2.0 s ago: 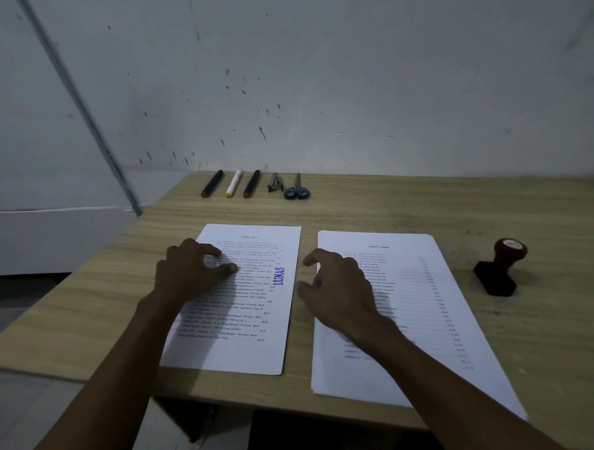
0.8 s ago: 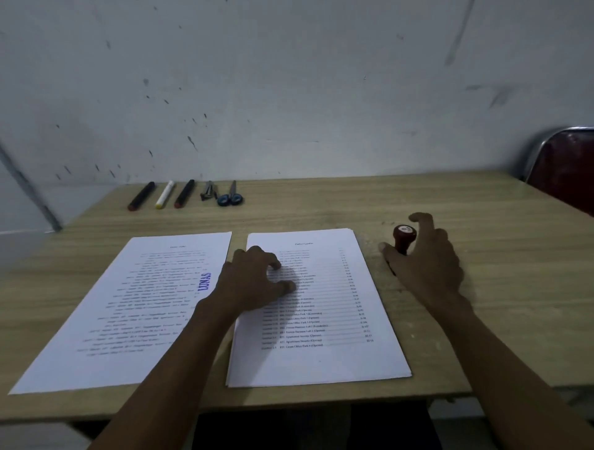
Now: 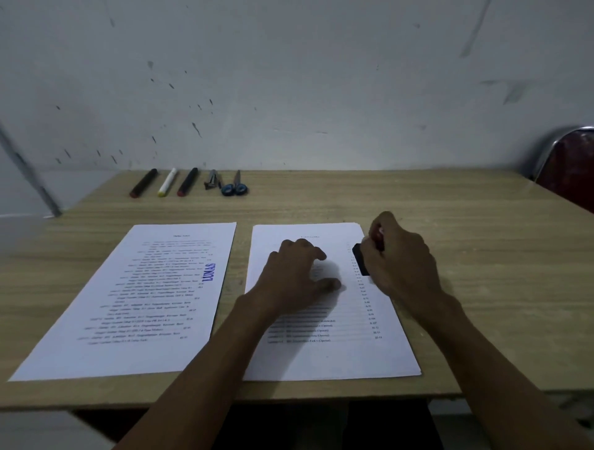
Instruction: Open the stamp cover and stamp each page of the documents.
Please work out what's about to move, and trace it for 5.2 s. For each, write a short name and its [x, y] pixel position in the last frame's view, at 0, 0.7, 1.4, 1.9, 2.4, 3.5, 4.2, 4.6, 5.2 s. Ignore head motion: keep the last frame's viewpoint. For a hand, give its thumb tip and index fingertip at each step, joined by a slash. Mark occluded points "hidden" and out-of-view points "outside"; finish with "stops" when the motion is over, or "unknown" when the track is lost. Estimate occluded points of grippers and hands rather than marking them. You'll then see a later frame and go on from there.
rubber stamp with red handle: [371, 249] [366, 261] [366, 260] [365, 260] [371, 259] [406, 241] stops
left hand: [342, 283]/[325, 255] [344, 285]/[327, 258] [343, 286]/[327, 259] [342, 285]/[325, 260] [343, 285]/[327, 259] [325, 257]/[315, 243] [323, 282]/[309, 259] stops
right hand: [367, 236]/[373, 237] [364, 250]/[369, 247] [363, 252]/[370, 247] [363, 251]/[369, 245] [363, 248]/[373, 242] [391, 233]/[419, 224] [360, 286]/[385, 284] [372, 280]/[381, 286] [376, 276]/[379, 277]

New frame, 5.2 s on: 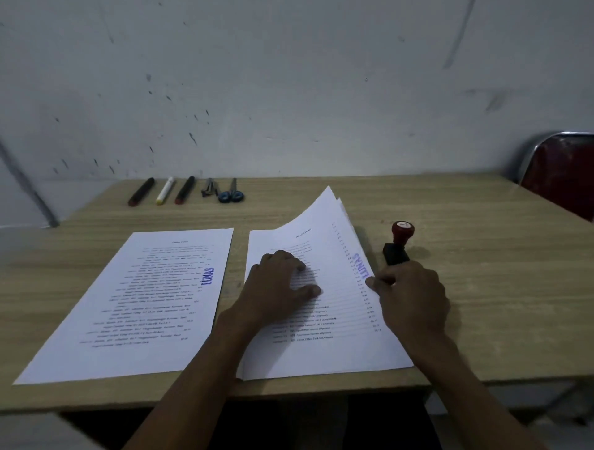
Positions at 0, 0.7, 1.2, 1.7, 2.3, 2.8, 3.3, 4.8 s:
rubber stamp with red handle: [398, 242] [398, 242] [398, 242] [398, 242] [398, 242] [398, 242] [398, 242] [372, 248]
printed sheet with a list: [314, 291] [312, 267] [281, 250] [198, 240] [161, 296] [160, 297] [155, 295] [155, 295]
left hand: [321, 284]/[305, 264] [278, 239]/[239, 219] [228, 238]/[227, 249] [153, 240]/[145, 243] [108, 299]/[76, 298] [107, 298]/[78, 297] [156, 266]/[139, 252] [347, 279]/[334, 256]
right hand: [368, 276]/[371, 277] [368, 256]/[375, 243] [327, 223]/[328, 217] [255, 229]/[258, 224] [203, 293]/[221, 266] [204, 288]/[214, 261] [211, 278]/[221, 252] [361, 241]/[374, 230]

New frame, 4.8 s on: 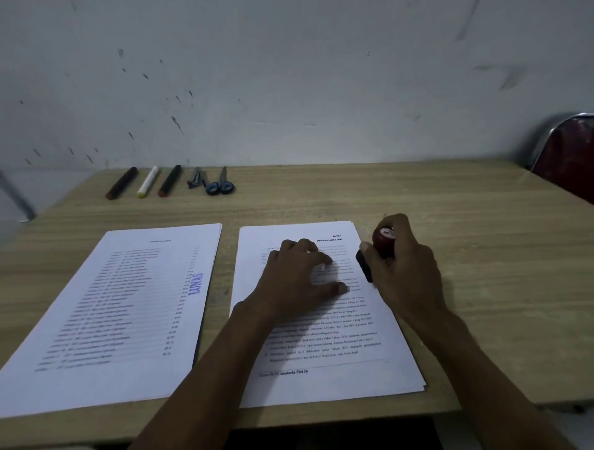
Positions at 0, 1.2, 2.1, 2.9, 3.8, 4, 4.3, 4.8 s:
rubber stamp with red handle: [376, 252] [363, 260] [365, 259] [418, 244] [404, 239] stops
left hand: [347, 285]/[332, 257] [345, 285]/[329, 258] [344, 283]/[329, 257] [310, 237]/[304, 236] [313, 242]/[306, 238] [313, 242]/[306, 238] [313, 245]/[307, 240] [312, 252]/[303, 241]
right hand: [363, 243]/[378, 231] [361, 246]/[370, 245] [351, 250]/[367, 246] [402, 231]/[423, 226] [383, 256]/[405, 224] [387, 257]/[408, 219] [389, 255]/[425, 206] [387, 276]/[425, 248]

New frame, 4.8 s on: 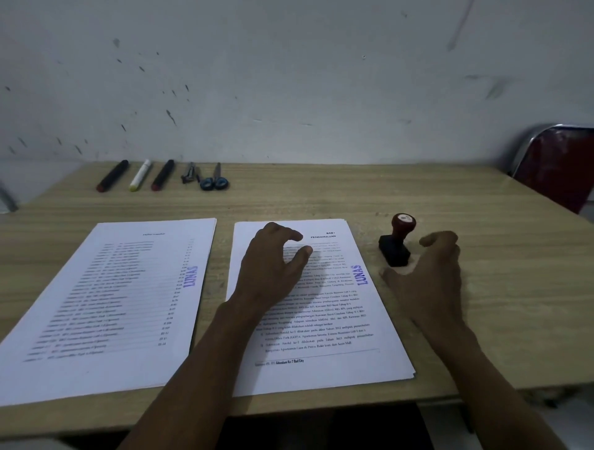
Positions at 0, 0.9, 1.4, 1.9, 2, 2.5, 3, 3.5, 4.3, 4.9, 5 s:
printed sheet with heading and dense text: [304, 298] [304, 297] [306, 292] [313, 291] [314, 290] [308, 255] [200, 260] [126, 292] [123, 299] stops
left hand: [309, 246]/[300, 235] [316, 280]/[299, 252] [315, 281]/[298, 255] [314, 285]/[295, 252] [314, 285]/[294, 248] [255, 234]/[256, 235] [154, 226]/[142, 226] [83, 264]/[57, 250] [111, 252]/[92, 237] [306, 244]/[302, 231] [315, 241]/[310, 229]
right hand: [380, 271]/[417, 245] [351, 289]/[368, 287] [361, 286]/[371, 282] [374, 276]/[380, 277] [377, 275]/[379, 276] [385, 250]/[385, 253] [269, 255]/[275, 270] [185, 287]/[194, 282] [205, 282]/[217, 269] [385, 243]/[419, 230] [387, 240]/[426, 223]

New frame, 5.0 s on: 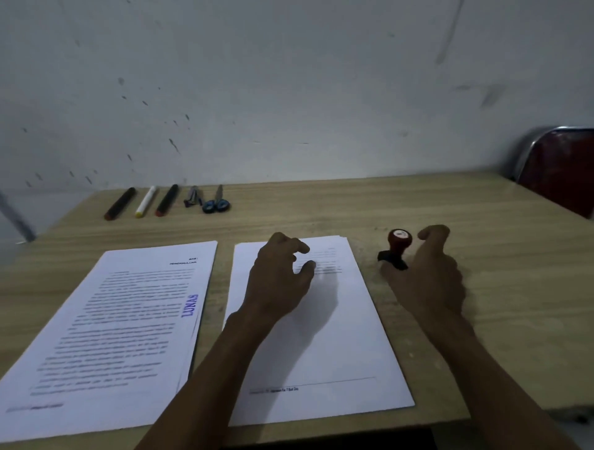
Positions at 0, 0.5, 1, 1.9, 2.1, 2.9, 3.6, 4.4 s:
rubber stamp with red handle: [395, 250] [396, 247] [347, 271] [346, 279] [346, 284] [345, 287] [345, 284] [414, 252]
left hand: [313, 263]/[308, 250] [307, 262]/[303, 248] [314, 275]/[310, 262] [312, 279]/[309, 266] [313, 279]/[310, 266] [312, 278]/[308, 265] [310, 279]/[309, 269] [299, 264]/[296, 254]
right hand: [385, 258]/[423, 239] [384, 240]/[400, 234] [336, 263]/[342, 252] [318, 252]/[349, 245] [335, 259]/[350, 261] [347, 263]/[350, 266] [330, 258]/[350, 255] [401, 238]/[412, 224]

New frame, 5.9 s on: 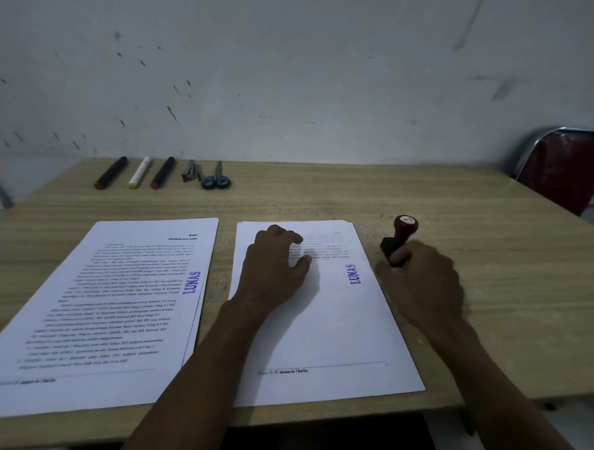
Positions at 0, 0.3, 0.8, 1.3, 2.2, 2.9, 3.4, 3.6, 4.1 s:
printed sheet with one short paragraph: [309, 302] [310, 304] [316, 292] [319, 249] [133, 305] [131, 305] [116, 303] stops
left hand: [308, 256]/[300, 240] [312, 264]/[303, 250] [310, 258]/[298, 237] [259, 224]/[260, 233] [72, 275]/[49, 267] [75, 266]/[49, 261] [219, 243]/[212, 224] [285, 247]/[279, 230] [328, 247]/[324, 231]
right hand: [375, 259]/[394, 258] [355, 278]/[374, 278] [369, 269]/[372, 274] [394, 227]/[386, 227] [184, 277]/[208, 255] [174, 282]/[198, 253] [278, 257]/[285, 242] [342, 252]/[346, 241] [379, 234]/[411, 211]

